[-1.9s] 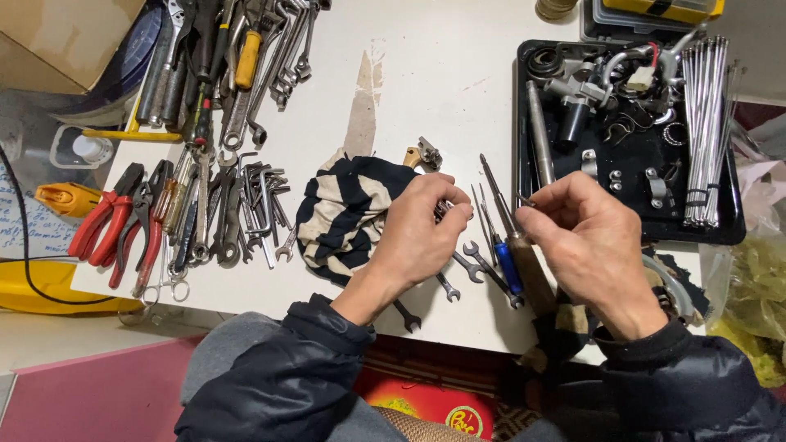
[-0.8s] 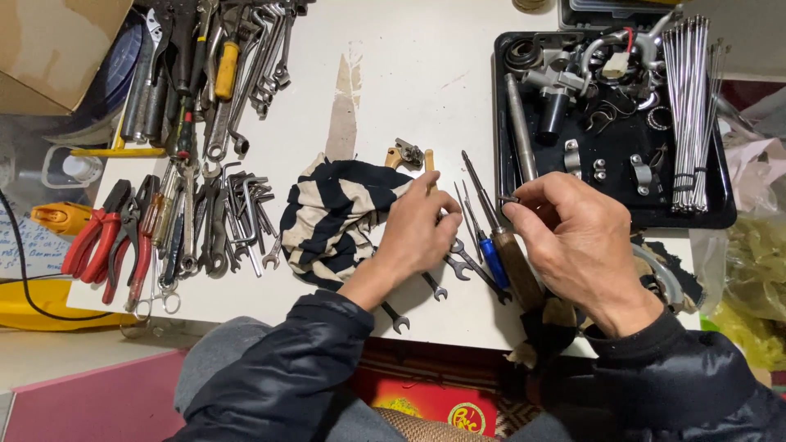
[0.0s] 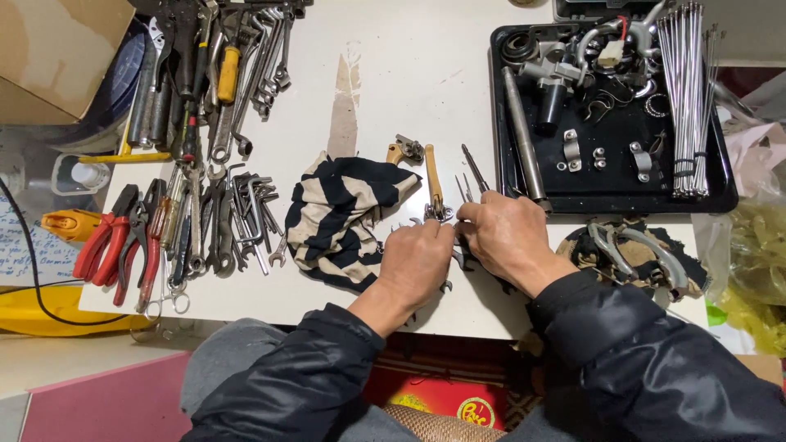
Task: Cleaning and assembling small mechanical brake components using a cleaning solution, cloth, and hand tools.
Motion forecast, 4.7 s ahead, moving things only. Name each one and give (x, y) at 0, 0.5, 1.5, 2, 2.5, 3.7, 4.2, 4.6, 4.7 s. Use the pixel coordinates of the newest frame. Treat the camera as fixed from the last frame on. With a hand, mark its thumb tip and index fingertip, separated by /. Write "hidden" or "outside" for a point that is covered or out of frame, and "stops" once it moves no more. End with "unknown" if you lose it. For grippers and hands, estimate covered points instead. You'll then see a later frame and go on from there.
brake lever with tan handle: (435, 188) (434, 191) (434, 182) (437, 181) (444, 182) (412, 161) (410, 167) (422, 172) (436, 197)
left hand: (443, 236)/(441, 240) (441, 235)/(429, 230) (421, 208)/(418, 188) (416, 209)/(416, 194) (425, 205)/(427, 196) (415, 197)/(400, 171) (436, 203)/(423, 177) (447, 193)/(440, 187) (433, 177)/(408, 173)
right hand: (471, 221)/(461, 220) (468, 218)/(463, 220) (481, 205)/(477, 196) (463, 219)/(459, 193) (464, 218)/(458, 203) (462, 218)/(457, 206) (463, 191)/(455, 169) (467, 187)/(464, 167) (479, 182)/(473, 172)

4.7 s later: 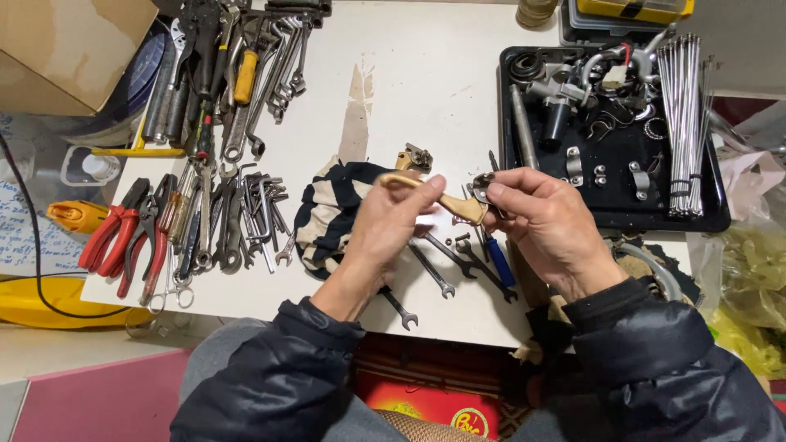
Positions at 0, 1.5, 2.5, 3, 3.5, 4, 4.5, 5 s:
brake lever with tan handle: (447, 201) (475, 243) (457, 242) (457, 225) (433, 202) (428, 199) stops
left hand: (446, 182)/(420, 178) (448, 190)/(470, 201) (446, 199)/(462, 208) (454, 210)/(464, 194) (454, 213)/(462, 199) (452, 206)/(462, 195) (462, 219)/(471, 206) (458, 221)/(468, 208)
right hand: (489, 188)/(483, 179) (487, 214)/(488, 191) (489, 211)/(486, 206) (498, 211)/(492, 214) (485, 223)/(486, 223) (476, 221)/(482, 220) (491, 217)/(489, 203) (489, 222)/(483, 197)

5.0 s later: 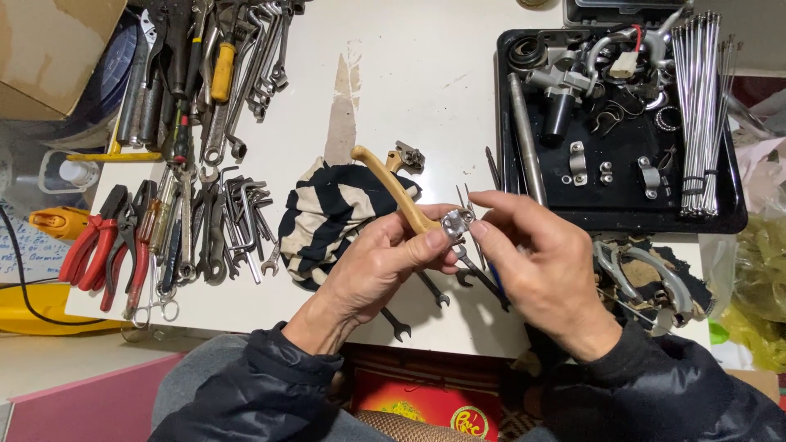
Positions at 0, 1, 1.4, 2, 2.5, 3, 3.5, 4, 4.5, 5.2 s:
brake lever with tan handle: (409, 207) (417, 209) (385, 194) (327, 170) (328, 172) (322, 173) (332, 173) stops
small open-end wrench: hidden hidden (433, 259) (433, 259) (433, 259) (433, 259) (433, 259) (423, 264) (410, 277) (410, 277)
small dark open-end wrench: (484, 280) (484, 280) (484, 280) (484, 280) (484, 280) (484, 280) (469, 265) (447, 274) (423, 292) (423, 292)
blue-handled screwdriver: (495, 275) (495, 275) (495, 275) (495, 275) (495, 275) (495, 275) (495, 275) (495, 275) (495, 275) (477, 244)
wooden-handled screwdriver: (506, 267) (506, 267) (506, 267) (506, 267) (506, 267) (506, 267) (506, 267) (506, 267) (506, 267) (502, 248)
left hand: (445, 231)/(455, 212) (454, 236)/(458, 212) (421, 211)/(431, 193) (359, 176)/(381, 177) (365, 183)/(389, 176) (360, 185)/(386, 176) (371, 187)/(395, 174) (371, 187)/(395, 173) (371, 192)/(391, 175) (374, 195)/(391, 178)
right hand: (478, 229)/(471, 203) (481, 233)/(463, 226) (511, 203)/(507, 188) (497, 225)/(492, 217) (459, 242)/(455, 237) (492, 263)/(493, 254) (500, 282)/(509, 279) (480, 287)/(484, 284) (460, 289)/(444, 281) (493, 243)/(516, 236)

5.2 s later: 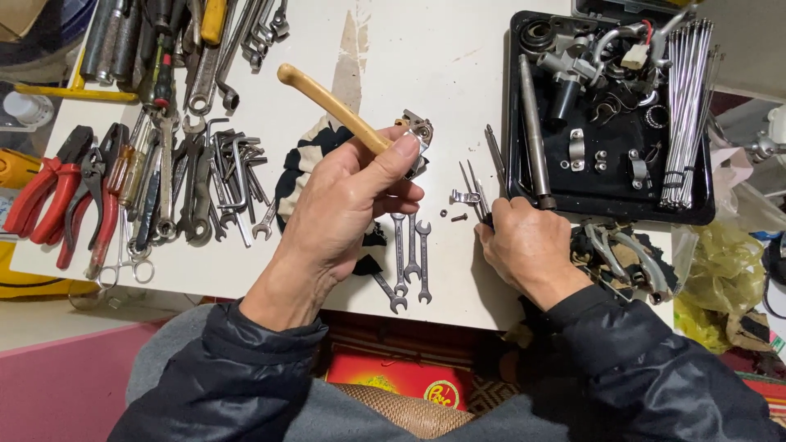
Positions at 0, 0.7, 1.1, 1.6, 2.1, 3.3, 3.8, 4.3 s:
brake lever with tan handle: (355, 124) (368, 126) (369, 127) (370, 126) (370, 128) (389, 142) (380, 139) (368, 131)
blue-handled screwdriver: (486, 221) (506, 234) (506, 228) (503, 219) (492, 229) stops
wooden-handled screwdriver: (513, 227) (527, 228) (526, 226) (527, 232) (516, 248) stops
thin metal spoke: (637, 310) (637, 310) (637, 310) (637, 310) (637, 310) (637, 310) (627, 303) (617, 296)
left hand: (407, 148)/(413, 138) (419, 153)/(423, 141) (419, 155)/(422, 143) (421, 154)/(424, 144) (421, 156)/(423, 146) (419, 154)/(427, 167) (411, 151)/(418, 168) (407, 147)/(415, 163)
right hand: (484, 226)/(507, 222) (523, 303)/(504, 230) (518, 254)/(508, 212) (548, 297)/(513, 222) (536, 295)/(511, 227) (635, 270)/(633, 260) (600, 298)/(607, 297) (611, 311)/(615, 302)

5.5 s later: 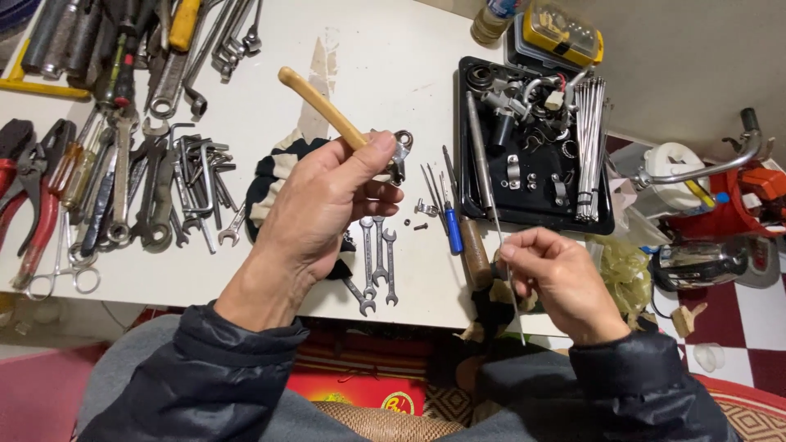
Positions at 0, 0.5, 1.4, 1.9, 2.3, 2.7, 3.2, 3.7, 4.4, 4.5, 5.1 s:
brake lever with tan handle: (345, 126) (350, 129) (401, 115) (369, 83) (372, 87) (378, 118) (429, 139) (430, 171) (483, 218) (472, 195) (317, 79)
dirty black and tan rag: (504, 295) (504, 295) (504, 295) (504, 295) (504, 295) (504, 295) (504, 295) (550, 278) (568, 266) (567, 266) (634, 277)
thin metal spoke: (508, 273) (477, 221) (297, 197) (135, 187) (130, 177) hidden hidden hidden hidden hidden hidden
left hand: (384, 143)/(396, 157) (391, 148)/(405, 156) (425, 152)/(459, 146) (395, 147)/(429, 141) (402, 157)/(430, 143) (409, 150)/(444, 143) (473, 163)/(475, 157) (469, 194)/(456, 180) (518, 241)/(498, 231) (501, 220)/(492, 214) (334, 83)/(365, 78)
right hand: (508, 251)/(503, 249) (473, 203)/(474, 203) (311, 145)/(317, 135) (161, 134)/(171, 131) (157, 127)/(168, 129) (342, 165)/(343, 148) (533, 269)/(528, 263) (527, 311)/(535, 292) (560, 270)/(558, 266) (555, 277)/(561, 261) (443, 270)/(446, 257)

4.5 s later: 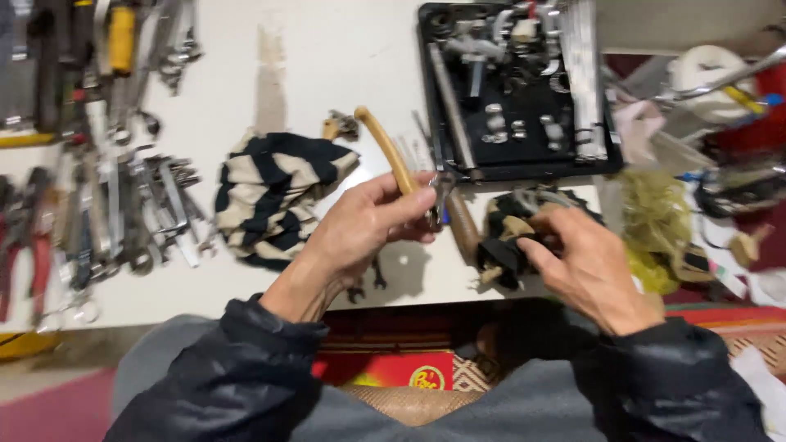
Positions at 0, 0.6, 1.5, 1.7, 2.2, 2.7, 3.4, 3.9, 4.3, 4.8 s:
brake lever with tan handle: (402, 172) (152, 82) (31, 79) (37, 76) (200, 84) (313, 112) (356, 134) (352, 129) (359, 128) (345, 129)
black and cream striped cloth: (278, 196) (278, 196) (271, 135) (302, 94) (344, 177) (378, 151) (377, 240) (365, 246) (371, 240) (368, 223)
dirty black and tan rag: (516, 236) (508, 256) stops
left hand: (427, 196)/(435, 187) (158, 84)/(222, 69) (35, 91)/(131, 54) (47, 84)/(145, 56) (227, 111)/(284, 128) (355, 192)/(373, 156) (398, 205)/(398, 178) (391, 205)/(392, 176) (392, 209)/(391, 162) (372, 190)/(378, 152)
right hand: (527, 245)/(533, 226) (385, 254)/(387, 240) (299, 73)/(304, 80) (346, 4)/(337, 11) (399, 142)/(386, 112) (383, 150)/(381, 124) (402, 137)/(408, 123) (395, 145)/(406, 135) (398, 160)/(396, 139) (400, 152)/(398, 121)

